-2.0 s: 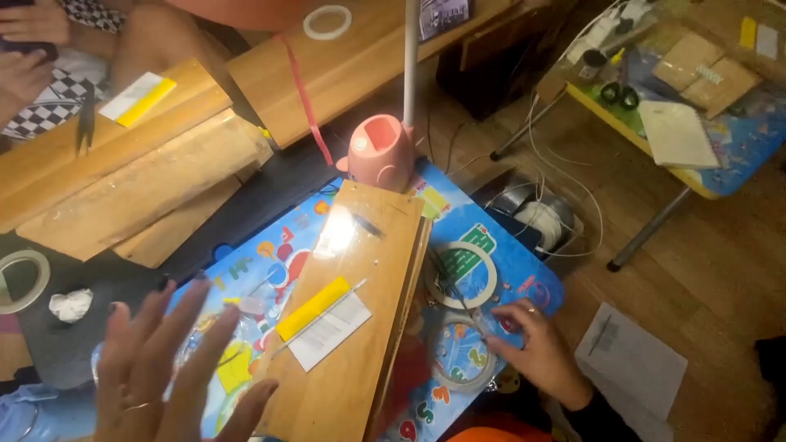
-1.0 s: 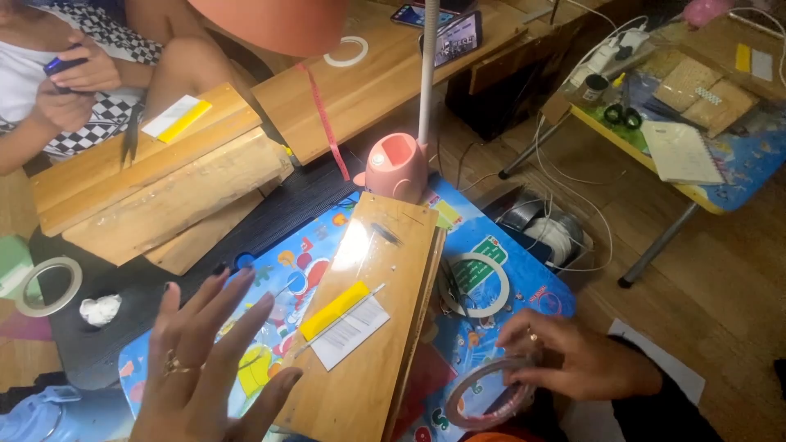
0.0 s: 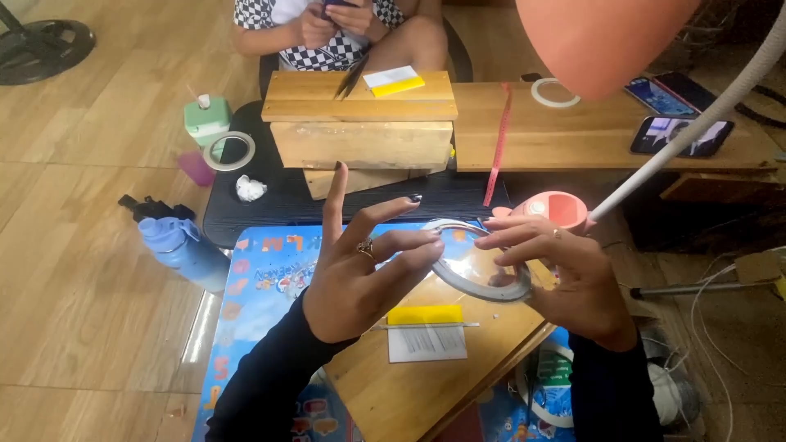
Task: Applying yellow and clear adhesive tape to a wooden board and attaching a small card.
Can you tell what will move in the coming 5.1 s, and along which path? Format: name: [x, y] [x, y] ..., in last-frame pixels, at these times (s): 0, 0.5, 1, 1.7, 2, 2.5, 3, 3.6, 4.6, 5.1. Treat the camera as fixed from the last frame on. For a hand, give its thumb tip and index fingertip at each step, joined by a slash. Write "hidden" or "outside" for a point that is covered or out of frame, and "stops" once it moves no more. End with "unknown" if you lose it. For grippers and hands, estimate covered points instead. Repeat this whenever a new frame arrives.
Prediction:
grey-clear tape roll: [476, 260] [474, 260] [466, 299] [467, 277] [460, 282] [463, 296] [461, 301] [470, 314] [479, 330] [486, 347]
left hand: [438, 261]/[439, 248] [440, 277]/[445, 255] [425, 312]/[438, 293] [414, 305]/[416, 294] [413, 308]/[410, 282] [412, 314]/[424, 302] [417, 324]/[421, 307] [430, 340]/[436, 328] [435, 338]/[441, 339] [430, 339]/[443, 330]
right hand: [496, 294]/[502, 272] [490, 283]/[489, 263] [495, 303]/[489, 286] [458, 302]/[464, 284] [457, 303]/[459, 288] [466, 309]/[474, 292] [467, 312]/[478, 299] [479, 332]/[484, 316] [497, 323]/[500, 308] [513, 337]/[508, 319]

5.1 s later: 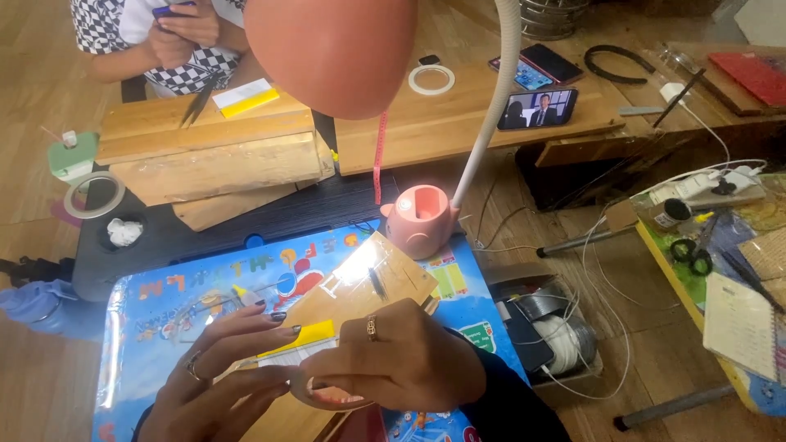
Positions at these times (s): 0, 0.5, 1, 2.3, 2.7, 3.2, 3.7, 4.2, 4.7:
left hand: [279, 384]/[289, 373] [283, 378]/[287, 364] [281, 374]/[283, 358] [287, 388]/[280, 375] [285, 387]/[280, 371] [286, 387]/[278, 370] [287, 398]/[289, 367] [273, 395]/[265, 373] [275, 380]/[267, 379]
right hand: [331, 379]/[309, 368] [321, 372]/[305, 354] [319, 371]/[304, 355] [321, 377]/[302, 357] [322, 378]/[299, 357] [321, 381]/[301, 366] [320, 384]/[300, 366] [334, 358]/[311, 341] [333, 358]/[317, 339]

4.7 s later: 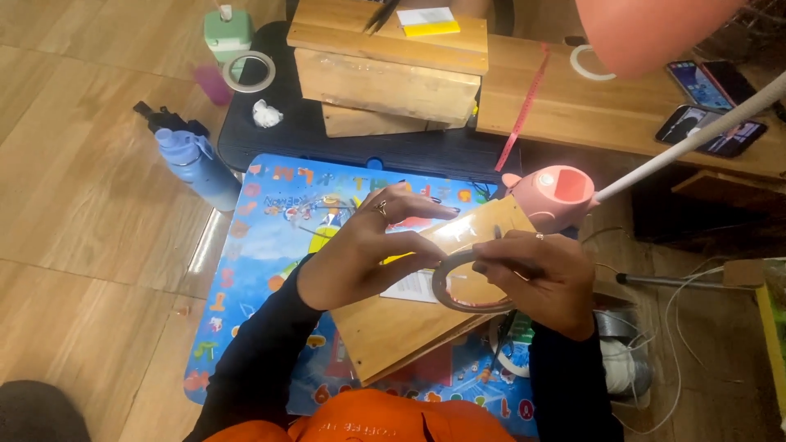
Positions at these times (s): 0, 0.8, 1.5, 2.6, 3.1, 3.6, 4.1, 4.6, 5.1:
grey-clear tape roll: [476, 281] [468, 259] [401, 219] [381, 306] [433, 303] [439, 294] [436, 286] [431, 283] [435, 278]
left hand: [433, 270]/[433, 265] [437, 249]/[435, 239] [413, 211]/[410, 201] [417, 289]/[414, 281] [422, 308]/[421, 295] [409, 314]/[400, 305] [401, 311]/[393, 299] [373, 312]/[367, 304] [372, 312]/[362, 300]
right hand: [481, 273]/[481, 250] [461, 275]/[474, 258] [454, 321]/[511, 268] [396, 342]/[405, 258] [422, 307]/[426, 285] [434, 302]/[434, 296] [434, 292]/[433, 285] [439, 286]/[439, 279] [443, 285]/[447, 275]

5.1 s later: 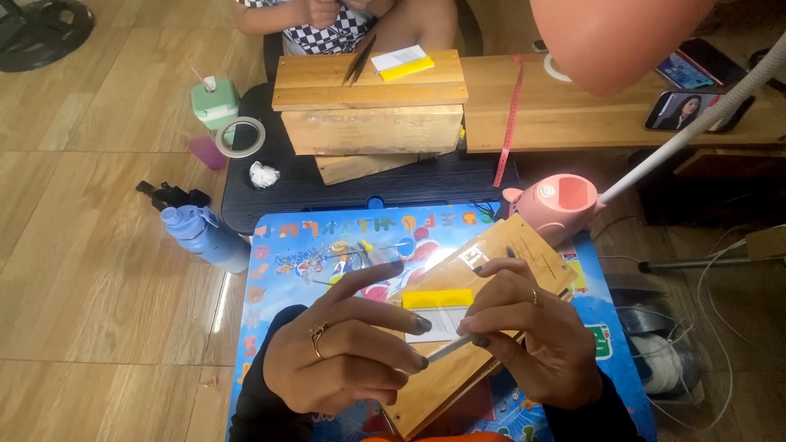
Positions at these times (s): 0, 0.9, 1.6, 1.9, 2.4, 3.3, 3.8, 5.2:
grey-clear tape roll: [464, 340] [462, 333] [460, 330] [458, 326] [454, 320] [450, 299] [454, 292] [438, 360]
left hand: [410, 394]/[398, 383] [412, 407]/[402, 381] [408, 391]/[399, 380] [407, 386]/[396, 379] [404, 368]/[392, 368] [374, 326]/[360, 333] [359, 324]/[345, 328] [424, 338]/[383, 308]
right hand: [472, 340]/[474, 331] [474, 329]/[476, 316] [473, 325]/[475, 315] [470, 323]/[472, 310] [478, 306]/[477, 297] [495, 275]/[492, 264] [501, 274]/[500, 256] [416, 378]/[442, 316]

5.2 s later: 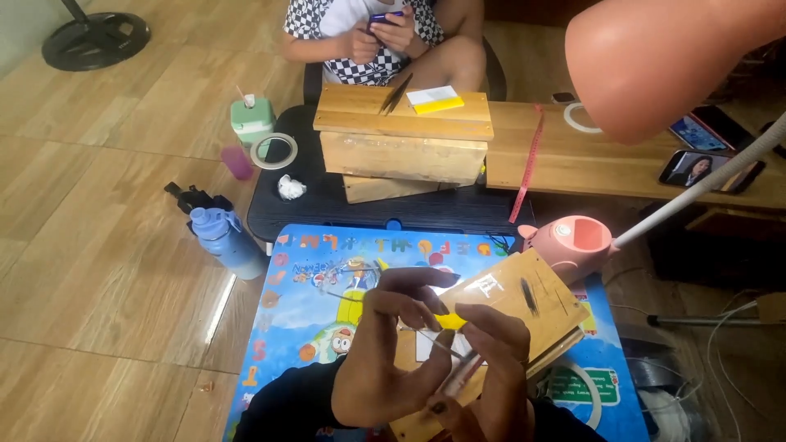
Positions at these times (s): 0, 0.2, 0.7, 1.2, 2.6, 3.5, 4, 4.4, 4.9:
grey-clear tape roll: [461, 374] [483, 381] [502, 410] outside [541, 428] [525, 371] [520, 366] stops
left hand: [448, 352]/[416, 317] [439, 377]/[436, 345] [437, 381]/[430, 379] [445, 402]/[443, 393] [425, 400]/[423, 400] [416, 344]/[412, 349] stops
right hand: [436, 390]/[466, 334] [435, 381]/[481, 332] [492, 393]/[505, 343] outside/[543, 425] [522, 432]/[525, 425] [496, 353]/[502, 359] stops

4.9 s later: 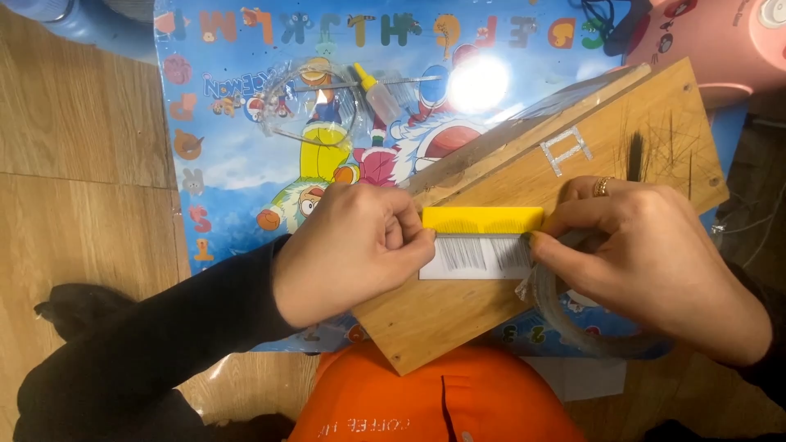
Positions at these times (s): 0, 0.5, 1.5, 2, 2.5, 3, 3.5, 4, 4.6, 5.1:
grey-clear tape roll: [598, 301] [608, 316] [627, 293] [572, 236] [572, 236] [572, 236] [572, 236] [572, 213] [598, 243] [628, 277]
thin white tape roll: [616, 273] [616, 273] [616, 273] [616, 273] [623, 264] [652, 324] [663, 293] [659, 333] [675, 318] [595, 330]
small metal scissors: hidden hidden hidden [605, 284] [587, 277] [644, 333] [684, 294] [632, 341] [658, 298] [563, 304]
left hand: [425, 242]/[415, 245] [424, 243]/[398, 251] [489, 304]/[540, 225] [528, 283]/[546, 211] [476, 389]/[527, 279] outside/[526, 386] outside/[591, 414] [684, 428]/[752, 386] outside outside
right hand: [546, 247]/[552, 247] [555, 250]/[564, 240] [640, 298]/[698, 243] [608, 288]/[622, 282] [574, 270]/[600, 268] [682, 344]/[685, 319] [682, 309]/[687, 288] [696, 336]/[663, 324] [688, 322]/[685, 279] [582, 348]/[611, 336]

